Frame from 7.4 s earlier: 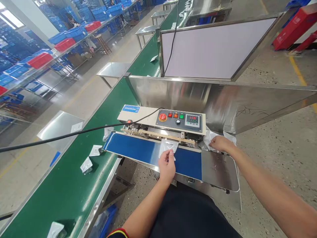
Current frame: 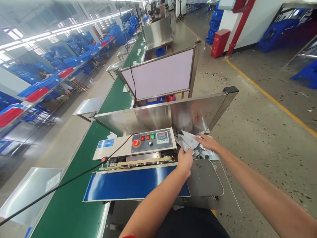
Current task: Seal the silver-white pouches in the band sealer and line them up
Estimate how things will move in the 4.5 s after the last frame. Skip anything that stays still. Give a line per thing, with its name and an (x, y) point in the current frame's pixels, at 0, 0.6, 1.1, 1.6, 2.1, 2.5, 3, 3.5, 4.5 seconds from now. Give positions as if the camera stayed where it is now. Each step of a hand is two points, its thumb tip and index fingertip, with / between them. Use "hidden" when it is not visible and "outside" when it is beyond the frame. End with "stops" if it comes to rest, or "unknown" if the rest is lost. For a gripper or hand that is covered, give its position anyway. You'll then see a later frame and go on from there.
silver-white pouch: hidden hidden hidden (191, 185) (180, 171) (159, 174) (134, 177) stops
silver-white pouch: hidden hidden hidden hidden hidden (195, 148) (194, 168) (192, 180) (167, 171)
left hand: (193, 151)/(187, 147) (178, 169)/(175, 170) (191, 170)/(189, 160) (185, 177)/(191, 182) (177, 160)/(178, 167) (157, 174)/(156, 171) (197, 166)/(198, 161) (188, 168)/(191, 175) (156, 167)/(156, 167)
right hand: (194, 138)/(195, 136) (200, 142)/(198, 136) (199, 148)/(199, 150) (199, 182)/(198, 181) unknown

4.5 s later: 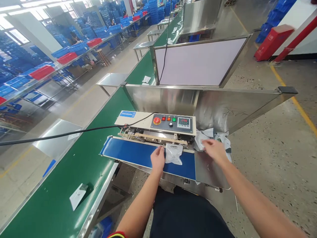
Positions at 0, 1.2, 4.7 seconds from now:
silver-white pouch: (174, 153) (124, 142) hidden
silver-white pouch: (202, 140) (198, 159) hidden
left hand: (165, 146)/(164, 147) (192, 148)/(191, 156) (104, 150)/(106, 148)
right hand: (199, 141)/(201, 143) (208, 154)/(208, 159) (159, 176)/(163, 176)

